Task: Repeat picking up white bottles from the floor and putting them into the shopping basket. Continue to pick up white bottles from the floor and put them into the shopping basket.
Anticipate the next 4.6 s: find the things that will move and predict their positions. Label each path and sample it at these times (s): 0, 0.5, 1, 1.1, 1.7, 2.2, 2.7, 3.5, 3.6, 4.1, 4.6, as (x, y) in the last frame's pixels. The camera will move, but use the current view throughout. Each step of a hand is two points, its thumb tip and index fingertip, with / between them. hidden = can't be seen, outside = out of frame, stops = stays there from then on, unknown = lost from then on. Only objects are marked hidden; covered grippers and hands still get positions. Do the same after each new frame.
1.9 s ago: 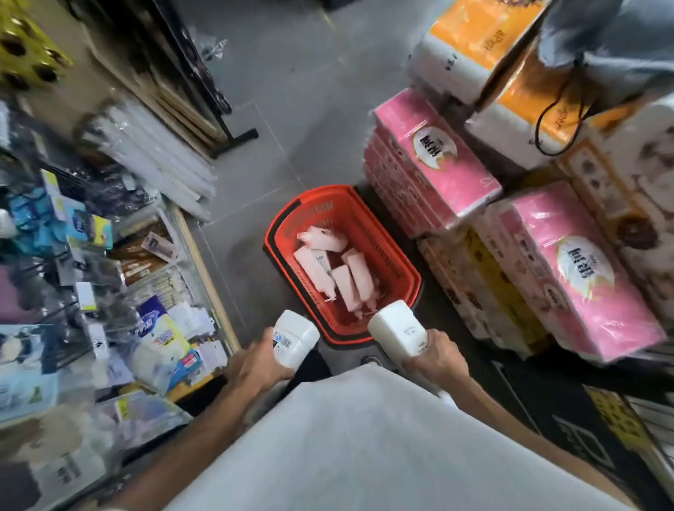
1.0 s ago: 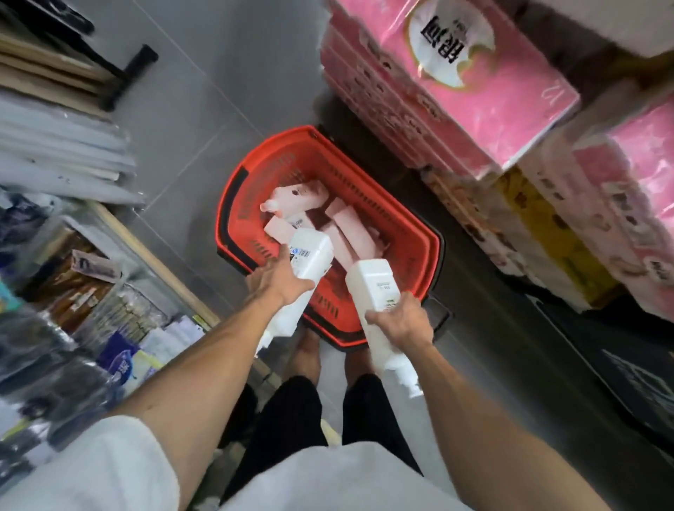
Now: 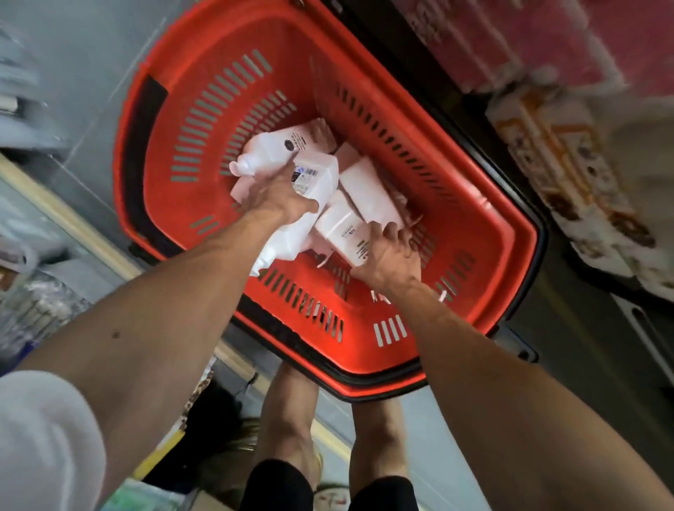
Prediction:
white pump bottle with barcode label: (299, 209) (318, 180) (318, 180) (318, 180) hidden hidden hidden hidden hidden hidden hidden
left hand: (322, 206)/(296, 158) (315, 188)/(310, 145) (314, 271)/(325, 193) (302, 300)/(328, 198) unknown
right hand: (353, 272)/(374, 232) (355, 265)/(362, 234) (405, 306)/(430, 241) (418, 348)/(453, 264) unknown

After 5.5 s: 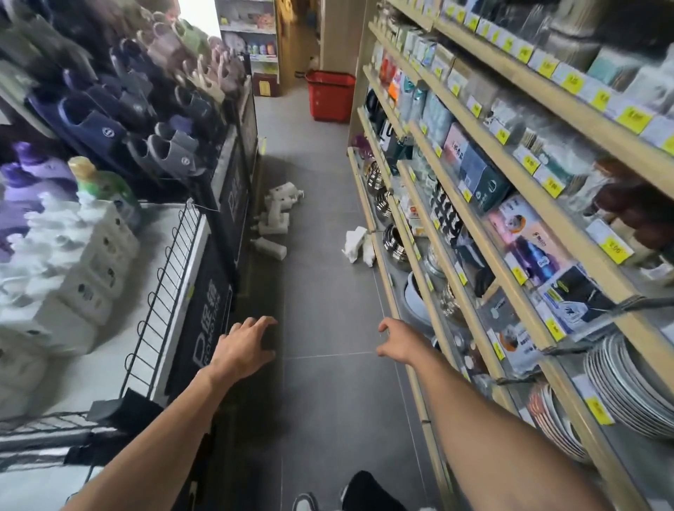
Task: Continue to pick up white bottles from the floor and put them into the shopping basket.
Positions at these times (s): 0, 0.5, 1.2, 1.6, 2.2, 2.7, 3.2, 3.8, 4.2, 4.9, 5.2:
left hand: (275, 351)/(275, 316) (288, 298)/(283, 268) (293, 249)/(289, 227) (279, 211)/(278, 195) (281, 179)/(281, 162) (284, 166)/(285, 152) (277, 141)/(279, 128) (288, 165)/(290, 158) (287, 189)/(286, 182) (273, 248)/(275, 241) (266, 253)/(272, 248)
right hand: (377, 352)/(380, 332) (362, 289)/(362, 277) (356, 253)/(354, 243) (339, 219)/(339, 212) (341, 188)/(342, 183) (342, 170)/(343, 167) (337, 152)/(337, 149) (336, 182)/(341, 185) (340, 196)/(346, 195) (345, 237)/(361, 240) (347, 241)/(363, 246)

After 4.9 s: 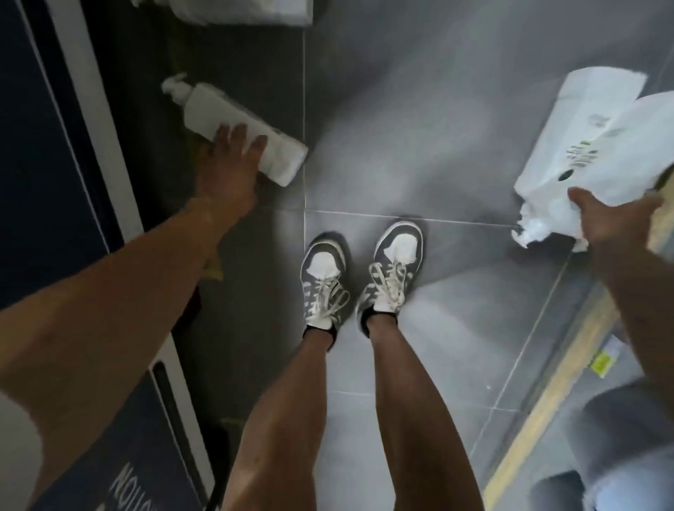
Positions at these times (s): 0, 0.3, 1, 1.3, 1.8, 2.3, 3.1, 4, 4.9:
white pump bottle: (240, 132) (239, 132) (173, 281) hidden hidden hidden outside outside outside
white pump bottle: (616, 160) (597, 164) (508, 360) hidden hidden hidden hidden outside outside
left hand: (253, 190)/(257, 137) (238, 160)/(258, 124) (237, 335)/(161, 223) unknown
right hand: (570, 178)/(637, 190) (563, 164)/(616, 183) (455, 407)/(564, 346) unknown

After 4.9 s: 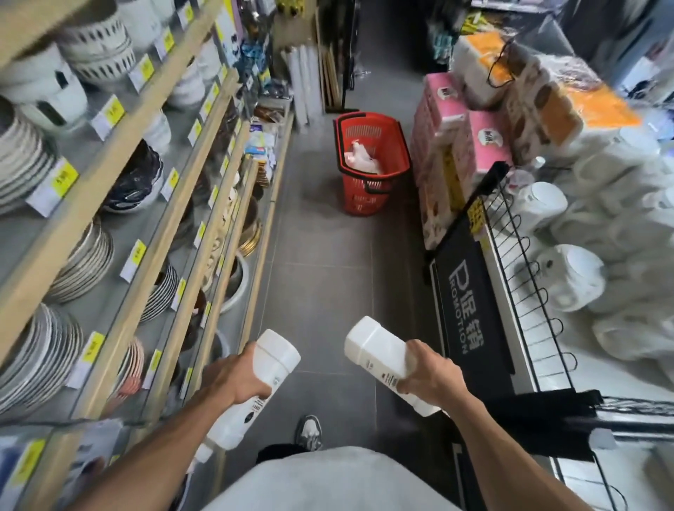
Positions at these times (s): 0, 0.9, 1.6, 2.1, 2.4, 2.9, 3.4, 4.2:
white pump bottle: (253, 388) (276, 264) (284, 195) (285, 159) (291, 148) (304, 127) (322, 101) (347, 108)
white pump bottle: (391, 363) (383, 239) (369, 179) (360, 143) (367, 135) (383, 115) (384, 99) (384, 107)
left hand: (270, 391)/(255, 343) (296, 257)/(280, 226) (298, 186)/(287, 170) (297, 149)/(287, 135) (302, 137)/(291, 126) (317, 115)/(308, 109) (331, 90)/(329, 87) (360, 98)/(357, 97)
right hand: (399, 387)/(406, 351) (385, 254)/(393, 236) (368, 192)/(382, 181) (359, 155)/(371, 148) (364, 143)/(376, 141) (380, 120)/(390, 122) (380, 103)/(391, 106) (380, 105)/(389, 114)

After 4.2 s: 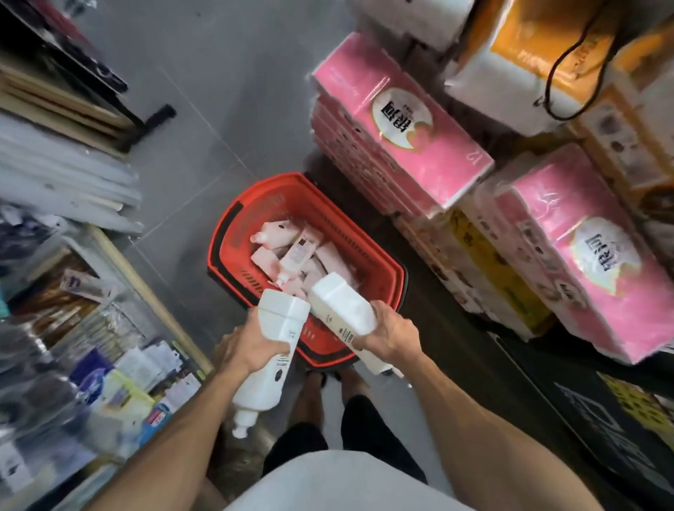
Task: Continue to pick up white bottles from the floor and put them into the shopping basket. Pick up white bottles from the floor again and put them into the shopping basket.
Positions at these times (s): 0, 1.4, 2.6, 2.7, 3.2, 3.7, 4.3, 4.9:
white pump bottle: (270, 353) (309, 302) (319, 344) (319, 344) hidden hidden hidden hidden
white pump bottle: (353, 321) (346, 279) (369, 318) (369, 318) hidden hidden hidden hidden
left hand: (290, 347)/(264, 316) (313, 304)/(308, 299) (326, 315)/(336, 280) (339, 318)/(359, 285) (480, 475)/(541, 454) outside outside outside
right hand: (351, 343)/(365, 312) (346, 289)/(348, 278) (390, 320)/(403, 291) (402, 340)/(424, 306) outside outside outside outside

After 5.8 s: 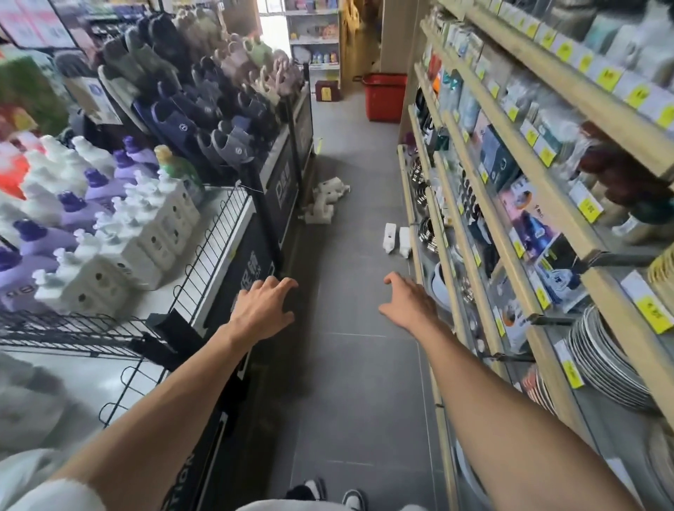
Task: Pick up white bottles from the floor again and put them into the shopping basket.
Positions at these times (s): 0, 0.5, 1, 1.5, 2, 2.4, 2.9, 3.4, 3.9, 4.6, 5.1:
left hand: (293, 313)/(295, 279) (301, 248)/(304, 224) (307, 210)/(310, 193) (314, 180)/(315, 166) (313, 177)/(317, 168) (307, 153)/(310, 144) (317, 143)/(320, 136) (327, 132)/(330, 126) (322, 124)/(325, 120) (323, 133)/(327, 131) (328, 141)/(327, 141)
right hand: (384, 306)/(387, 281) (374, 256)/(377, 238) (368, 217)/(373, 206) (373, 184)/(374, 175) (367, 175)/(367, 166) (356, 161)/(358, 153) (364, 148)/(364, 142) (371, 138)/(372, 134) (368, 131)/(370, 129) (377, 141)/(381, 141) (377, 149)/(381, 151)

